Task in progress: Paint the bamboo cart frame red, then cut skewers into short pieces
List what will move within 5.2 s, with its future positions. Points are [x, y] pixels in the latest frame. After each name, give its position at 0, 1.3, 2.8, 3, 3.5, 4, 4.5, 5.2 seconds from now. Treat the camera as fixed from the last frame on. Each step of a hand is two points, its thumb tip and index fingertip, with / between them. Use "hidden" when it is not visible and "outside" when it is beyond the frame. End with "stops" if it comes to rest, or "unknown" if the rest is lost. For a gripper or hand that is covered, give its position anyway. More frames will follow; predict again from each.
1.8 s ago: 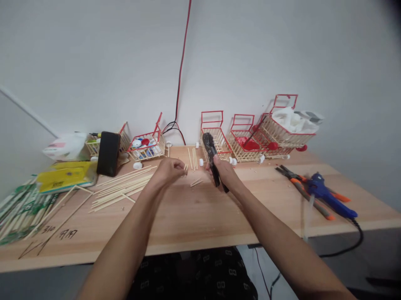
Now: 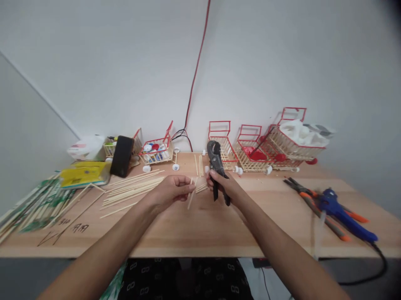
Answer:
partly cut bamboo skewer: [192, 193] [209, 185] [212, 174] [212, 174] [213, 174] [212, 174] [212, 174] [207, 171]
left hand: [198, 186]/[192, 190] [213, 189]/[213, 194] [210, 187]/[210, 191] [210, 188]/[210, 193] [212, 187]/[212, 192] [212, 184]/[213, 192] [213, 186]/[213, 191] [208, 181]/[206, 186]
right hand: [211, 171]/[208, 180] [211, 169]/[213, 177] stops

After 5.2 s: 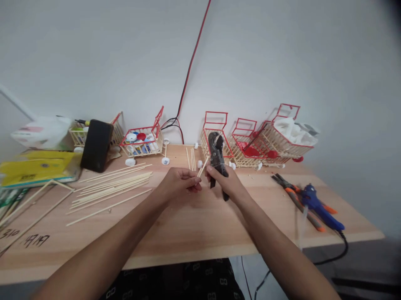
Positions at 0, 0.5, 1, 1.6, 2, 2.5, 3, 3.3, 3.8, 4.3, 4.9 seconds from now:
black cutting pliers: [217, 161] [235, 191] [227, 192] [227, 194] [225, 201] [221, 200] [230, 195] [253, 154] [249, 150] [270, 150] [271, 151]
partly cut bamboo skewer: [203, 167] [207, 167] [209, 174] [209, 177] [209, 187] [209, 187] [217, 184] [222, 182] [222, 182] [222, 182] [229, 181]
short bamboo piece: [200, 173] [203, 173] [205, 178] [205, 183] [206, 192] [205, 192] [204, 188] [191, 173] [192, 181] hidden hidden
left hand: [204, 179]/[200, 184] [205, 181]/[203, 186] [207, 186]/[204, 192] [207, 189]/[205, 195] [207, 198]/[206, 203] [206, 199]/[205, 203] [205, 195]/[200, 198] [191, 177]/[189, 180] [191, 180]/[190, 185] [206, 179]/[207, 182] [219, 183]/[219, 186]
right hand: [208, 166]/[208, 175] [232, 193]/[229, 205] [222, 190]/[225, 206] [220, 191]/[228, 211] [220, 197]/[229, 217] [219, 199]/[232, 219] [231, 194]/[240, 216] [263, 152]/[239, 168] [260, 150]/[234, 159] [287, 150]/[252, 155] [291, 150]/[255, 154]

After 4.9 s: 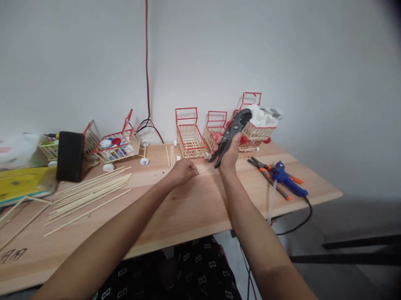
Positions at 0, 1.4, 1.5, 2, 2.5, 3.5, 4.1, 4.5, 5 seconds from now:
black cutting pliers: [231, 137] [220, 139] [218, 140] [214, 141] [209, 142] [184, 154] [186, 153] [180, 156] [181, 156]
partly cut bamboo skewer: [202, 171] [192, 178] [192, 178] [192, 178] [192, 178] hidden hidden hidden hidden
long bamboo skewer: [90, 212] [93, 209] [92, 212] [111, 178] [166, 173] [178, 164] [179, 162] [174, 162] [175, 161]
left hand: [196, 174]/[196, 177] [89, 210]/[86, 215] [79, 219]/[78, 222] [107, 195]/[109, 191] [149, 188]/[149, 187] [180, 179]/[183, 183] [181, 182]/[184, 185] [176, 177]/[177, 184] [178, 184]/[179, 181]
right hand: [245, 133]/[219, 142] [229, 136]/[209, 146] [227, 136]/[207, 147] [222, 137]/[205, 149] [215, 139]/[198, 152] [175, 161]/[178, 169] [176, 160]/[181, 169] [172, 163]/[174, 170] [171, 164]/[178, 174]

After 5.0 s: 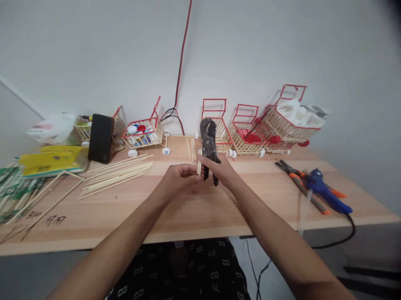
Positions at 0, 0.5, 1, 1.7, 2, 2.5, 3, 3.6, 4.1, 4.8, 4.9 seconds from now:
black cutting pliers: [209, 149] [211, 149] [211, 148] [212, 148] [206, 151] [202, 153] [220, 161] [221, 179] stops
long bamboo skewer: [200, 153] [202, 153] [202, 151] [202, 152] [199, 156] [196, 157] [191, 137] [206, 144] [209, 147] [208, 153] [208, 155]
short bamboo piece: [198, 168] [199, 168] [200, 167] [200, 167] [196, 170] [195, 168] [187, 160] [196, 170] [198, 171] [198, 175] [200, 175]
left hand: [205, 178]/[204, 175] [199, 174]/[201, 179] [200, 175]/[202, 179] [197, 164]/[202, 176] [198, 164]/[199, 175] [201, 170]/[196, 173] [191, 165]/[189, 166] [199, 177]/[200, 177] [200, 178]/[201, 178] [203, 180]/[201, 182] [204, 181]/[202, 183]
right hand: [197, 156]/[203, 168] [199, 156]/[203, 168] [199, 155]/[203, 168] [200, 154]/[203, 168] [197, 159]/[201, 170] [196, 162]/[202, 169] [213, 165]/[218, 176] [215, 181]/[218, 191] [213, 180]/[222, 192] [213, 182]/[230, 197] [214, 183]/[230, 198]

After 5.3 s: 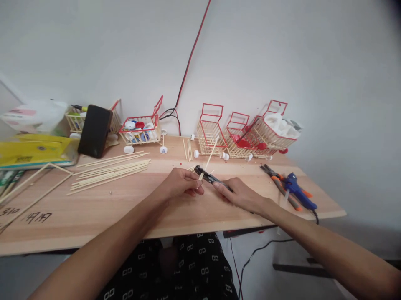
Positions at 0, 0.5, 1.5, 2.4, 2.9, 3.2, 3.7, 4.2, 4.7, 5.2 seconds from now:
black cutting pliers: [216, 183] [214, 185] [226, 148] [214, 156] [214, 155] [219, 153] [215, 154] [209, 157] [206, 158] [211, 156]
long bamboo skewer: [210, 157] [209, 162] [177, 166] [182, 166] [193, 157] [209, 164] [206, 165] [203, 173] [203, 175] [205, 171]
short bamboo piece: [200, 177] [201, 182] [179, 164] hidden hidden hidden hidden hidden hidden hidden
left hand: [205, 184]/[202, 184] [207, 187]/[203, 188] [177, 168]/[172, 172] [173, 174]/[171, 178] [188, 172]/[181, 176] [206, 177]/[198, 181] [197, 169]/[192, 169] [198, 173]/[198, 175] [197, 172]/[194, 174] [179, 169]/[178, 171]
right hand: [214, 184]/[225, 200] [214, 189]/[226, 202] [232, 146]/[215, 158] [213, 156]/[205, 165] [208, 158]/[202, 166] [208, 158]/[206, 167] [205, 161]/[205, 168] [200, 166]/[200, 169] [201, 168]/[197, 167] [204, 163]/[200, 164]

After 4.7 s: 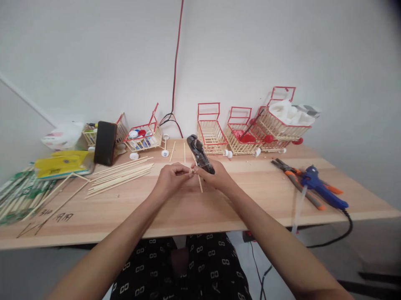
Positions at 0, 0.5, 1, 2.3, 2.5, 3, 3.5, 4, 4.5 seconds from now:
black cutting pliers: [200, 157] [206, 155] [208, 153] [216, 148] [220, 148] [215, 150] [211, 152] [211, 153] [205, 155]
long bamboo skewer: [199, 175] [202, 171] [203, 169] [207, 164] [208, 161] [205, 162] [172, 154] [170, 158] [185, 158]
left hand: [193, 173]/[192, 174] [178, 171]/[178, 172] [181, 168]/[176, 172] [188, 168]/[186, 171] [199, 170]/[198, 172] [210, 177]/[205, 179] [179, 169]/[177, 171] [174, 171]/[174, 173] [194, 178]/[190, 181]
right hand: [196, 168]/[193, 168] [199, 163]/[197, 164] [200, 162]/[198, 163] [205, 155]/[204, 159] [206, 153]/[206, 156] [203, 156]/[203, 163] [202, 157]/[201, 162] [201, 157]/[200, 162] [197, 163]/[197, 165]

